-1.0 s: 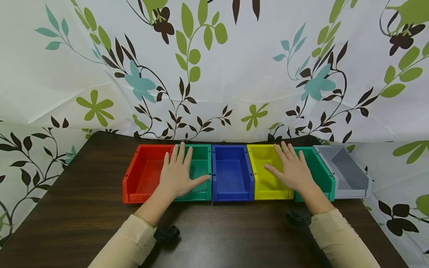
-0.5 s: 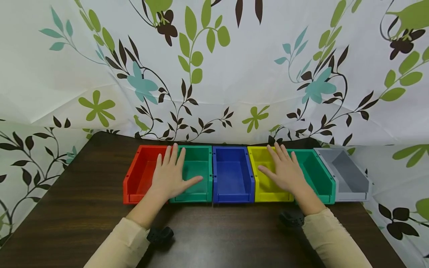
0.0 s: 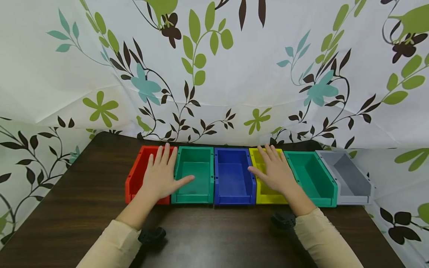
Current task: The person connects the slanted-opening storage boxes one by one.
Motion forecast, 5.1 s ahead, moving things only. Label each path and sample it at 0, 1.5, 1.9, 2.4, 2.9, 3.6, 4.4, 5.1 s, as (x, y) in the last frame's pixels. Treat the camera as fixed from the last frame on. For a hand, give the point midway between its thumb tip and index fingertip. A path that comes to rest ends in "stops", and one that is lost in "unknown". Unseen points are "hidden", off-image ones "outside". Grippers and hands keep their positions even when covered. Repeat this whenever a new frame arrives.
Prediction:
red storage bin: (143, 170) (152, 175) (150, 175) (147, 174) (144, 173) (144, 173) (149, 172) (149, 172)
green storage bin: (194, 173) (194, 173) (190, 174) (189, 174) (191, 170) (192, 165) (193, 162) (192, 162)
right hand: (253, 158) (215, 153) (211, 154) (203, 163) (204, 158) (206, 153) (193, 146) (166, 160)

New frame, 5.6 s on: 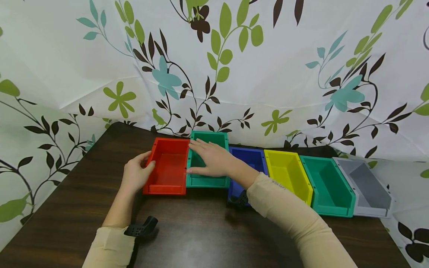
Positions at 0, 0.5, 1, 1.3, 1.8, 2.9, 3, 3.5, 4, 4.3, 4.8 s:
red storage bin: (168, 167) (168, 166) (168, 166) (168, 166) (168, 166) (163, 165) (162, 165) (162, 163) (155, 163) stops
green storage bin: (208, 160) (207, 163) (207, 165) (207, 166) (207, 168) (202, 168) (200, 168) (196, 169) stops
blue storage bin: (249, 162) (249, 162) (249, 162) (249, 162) (249, 162) (249, 162) (249, 162) (259, 174) (249, 174) (247, 175) (250, 167)
left hand: (147, 157) (147, 157) (147, 156) (147, 156) (147, 156) (140, 155) (138, 155) (149, 153) (173, 161) stops

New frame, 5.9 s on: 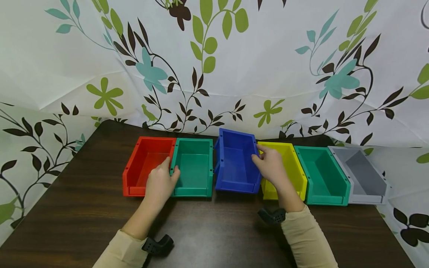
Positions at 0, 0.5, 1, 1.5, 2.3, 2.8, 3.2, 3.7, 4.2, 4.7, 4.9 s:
blue storage bin: (238, 161) (238, 161) (239, 162) (239, 163) (238, 162) (237, 163) (237, 165) (236, 168) stops
right hand: (253, 151) (253, 151) (255, 150) (255, 150) (250, 148) (218, 156) (215, 158) (214, 162) (213, 163) (215, 163) (231, 158)

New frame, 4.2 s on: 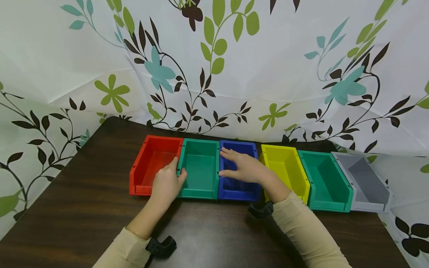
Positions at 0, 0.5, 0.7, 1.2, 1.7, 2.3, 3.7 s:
red storage bin: (155, 165) (155, 165) (154, 164) (146, 161) (129, 159) stops
green storage bin: (198, 169) (199, 169) (198, 168) (188, 166) (173, 163) (170, 160) (169, 161)
blue storage bin: (239, 170) (239, 171) (238, 172) (228, 171) (212, 166) stops
yellow storage bin: (286, 172) (286, 172) (286, 172) (287, 175) (275, 172) (270, 172) (264, 160)
left hand: (177, 164) (176, 164) (175, 163) (163, 160) (148, 157) (187, 154) (189, 156)
right hand: (217, 164) (219, 164) (235, 160) (291, 155) (286, 155) (279, 162) (276, 152)

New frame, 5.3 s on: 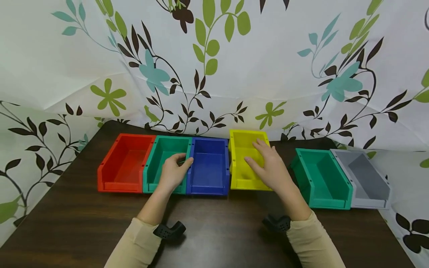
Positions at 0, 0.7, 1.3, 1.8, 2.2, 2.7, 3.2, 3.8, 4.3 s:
red storage bin: (127, 163) (127, 163) (127, 163) (127, 163) (127, 163) (127, 163) (121, 163) (105, 161) (90, 164)
green storage bin: (165, 162) (165, 162) (164, 162) (164, 162) (164, 162) (165, 162) (158, 161) (143, 162) (132, 166)
blue storage bin: (209, 166) (209, 166) (209, 166) (209, 166) (209, 166) (208, 166) (203, 166) (186, 164) (174, 168)
yellow storage bin: (250, 159) (251, 161) (250, 164) (249, 166) (249, 168) (249, 168) (243, 168) (227, 167) (215, 170)
green storage bin: (322, 178) (322, 178) (322, 178) (322, 178) (322, 178) (322, 178) (322, 178) (317, 177) (298, 173)
gray storage bin: (361, 179) (361, 179) (361, 179) (361, 179) (361, 179) (361, 179) (361, 179) (365, 178) (345, 173)
right hand: (248, 151) (229, 153) (228, 157) (227, 159) (227, 161) (229, 161) (286, 150) (335, 170) (316, 163)

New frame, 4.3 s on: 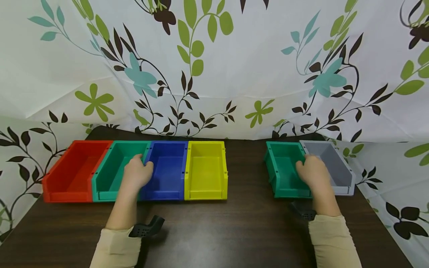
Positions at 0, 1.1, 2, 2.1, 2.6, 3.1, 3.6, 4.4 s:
green storage bin: (289, 170) (258, 174) (250, 163) (250, 162) (248, 162) (247, 161) stops
gray storage bin: (332, 167) (309, 167) stops
left hand: (139, 159) (182, 162) unknown
right hand: (306, 159) (273, 159) (267, 150) (267, 149) (265, 147) (264, 146) (240, 147) (226, 155)

